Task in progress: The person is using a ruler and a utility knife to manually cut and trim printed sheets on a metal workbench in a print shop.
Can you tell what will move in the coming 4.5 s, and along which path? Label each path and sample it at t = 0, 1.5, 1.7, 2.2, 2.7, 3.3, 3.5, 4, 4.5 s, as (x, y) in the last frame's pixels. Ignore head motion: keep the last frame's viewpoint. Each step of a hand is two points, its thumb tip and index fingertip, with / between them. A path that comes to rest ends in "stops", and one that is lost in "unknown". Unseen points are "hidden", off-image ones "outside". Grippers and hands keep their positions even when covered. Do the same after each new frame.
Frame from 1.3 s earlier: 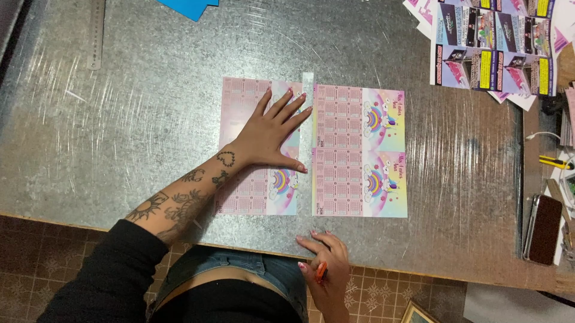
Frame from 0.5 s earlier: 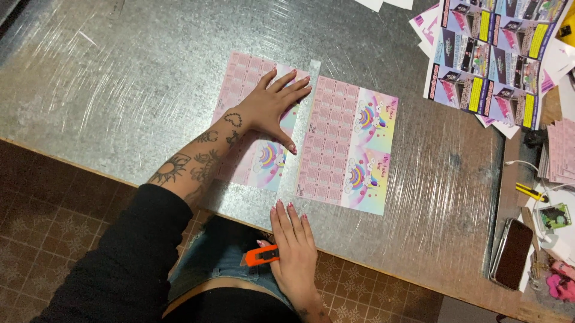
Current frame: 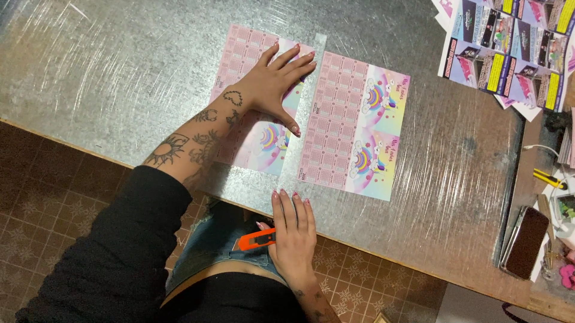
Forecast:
left hand: (295, 136)/(316, 64) (295, 137)/(316, 64) (295, 137)/(316, 64) (295, 136)/(316, 64) (294, 135)/(316, 64) (295, 135)/(317, 64) (298, 135)/(315, 65) (297, 143)/(305, 75) (294, 145)/(315, 69)

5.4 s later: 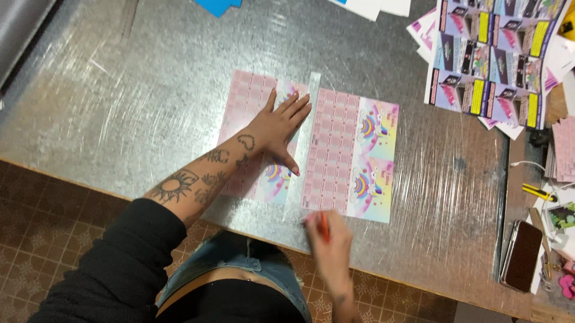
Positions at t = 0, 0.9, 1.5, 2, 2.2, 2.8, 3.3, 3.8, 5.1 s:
orange utility knife: (324, 227) (292, 278) (292, 278) (291, 278) stops
right hand: (310, 218)/(308, 224) (280, 255)/(279, 227) (278, 255)/(278, 227) (278, 256)/(278, 227) (278, 256)/(278, 227) (277, 256)/(278, 227) (272, 254)/(275, 225) stops

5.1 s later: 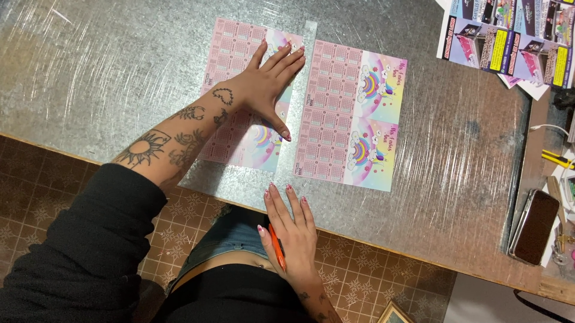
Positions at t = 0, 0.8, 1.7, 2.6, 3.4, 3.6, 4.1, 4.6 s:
orange utility knife: (277, 247) (309, 248) (325, 52) (318, 52) (315, 74) (325, 71) (320, 51) (327, 57)
left hand: (286, 140)/(305, 57) (290, 143)/(309, 58) (291, 140)/(311, 62) (290, 137)/(311, 61) (291, 106)/(310, 60) (290, 133)/(309, 61) (291, 123)/(310, 57) (292, 142)/(311, 63)
right hand: (261, 225)/(265, 193) (283, 228)/(267, 223) (324, 72)/(329, 50) (318, 70)/(323, 51) (316, 96)/(322, 76) (325, 93)/(333, 72) (320, 72)/(326, 53) (326, 77)/(334, 53)

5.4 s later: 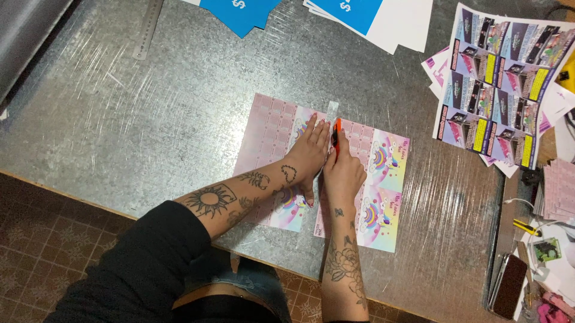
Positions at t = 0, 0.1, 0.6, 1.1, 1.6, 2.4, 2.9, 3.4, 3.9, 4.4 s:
orange utility knife: (337, 135) (338, 135) (336, 138) (332, 156) (365, 249) (347, 261) (337, 266) (326, 297) outside outside
plain silver metal ruler: (318, 179) (319, 177) (318, 176) (317, 176) (306, 170) stops
left hand: (310, 202)/(331, 137) (309, 206)/(330, 138) (308, 202)/(329, 139) (307, 189)/(329, 137) (295, 199)/(314, 130) (358, 268)/(373, 253) (363, 250)/(358, 255) (356, 267)/(348, 273) outside outside
right hand: (334, 151)/(340, 134) (336, 152)/(342, 134) (333, 158)/(339, 139) (331, 177)/(336, 157) (364, 263)/(360, 238) (346, 271)/(326, 274) (335, 270)/(318, 276) (330, 293)/(315, 282) outside outside

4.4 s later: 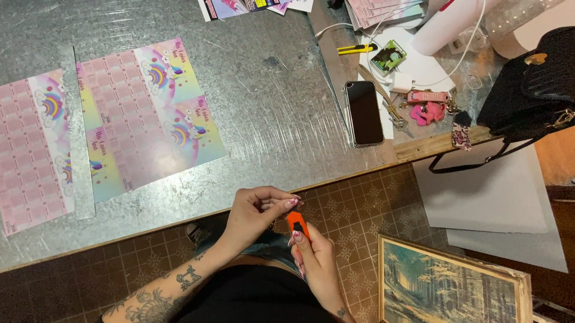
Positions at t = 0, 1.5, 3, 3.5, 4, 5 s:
orange utility knife: (299, 231) (305, 234) hidden hidden (400, 158) (428, 156)
left hand: (293, 203)/(296, 199) (297, 199)/(282, 188) (2, 268)/outside (15, 262)/outside outside unknown
right hand: (297, 233)/(291, 246) (304, 235)/(301, 221) unknown

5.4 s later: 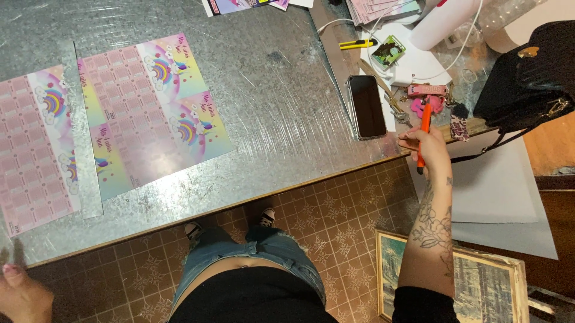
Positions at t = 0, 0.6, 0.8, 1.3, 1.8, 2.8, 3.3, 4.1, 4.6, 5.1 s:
orange utility knife: (424, 135) (406, 170) (388, 192) (385, 179) (383, 177) (390, 172) (390, 169) (386, 179) (381, 183) (386, 176)
left hand: (6, 265)/(15, 263) (173, 211)/(179, 225) (222, 207)/(225, 212) (235, 211)/(236, 214) (240, 213)/(240, 216) (394, 144)/(404, 129) (395, 154)/(418, 128) (394, 149)/(405, 132) (386, 154)/(394, 145) (381, 148)/(397, 142)
right hand: (412, 135)/(413, 134) (404, 177)/(409, 162) (390, 201)/(390, 179) (389, 191)/(388, 170) (387, 189)/(387, 168) (392, 187)/(384, 167) (400, 184)/(383, 163) (386, 191)/(383, 170) (383, 195)/(384, 177) (389, 188)/(384, 170)

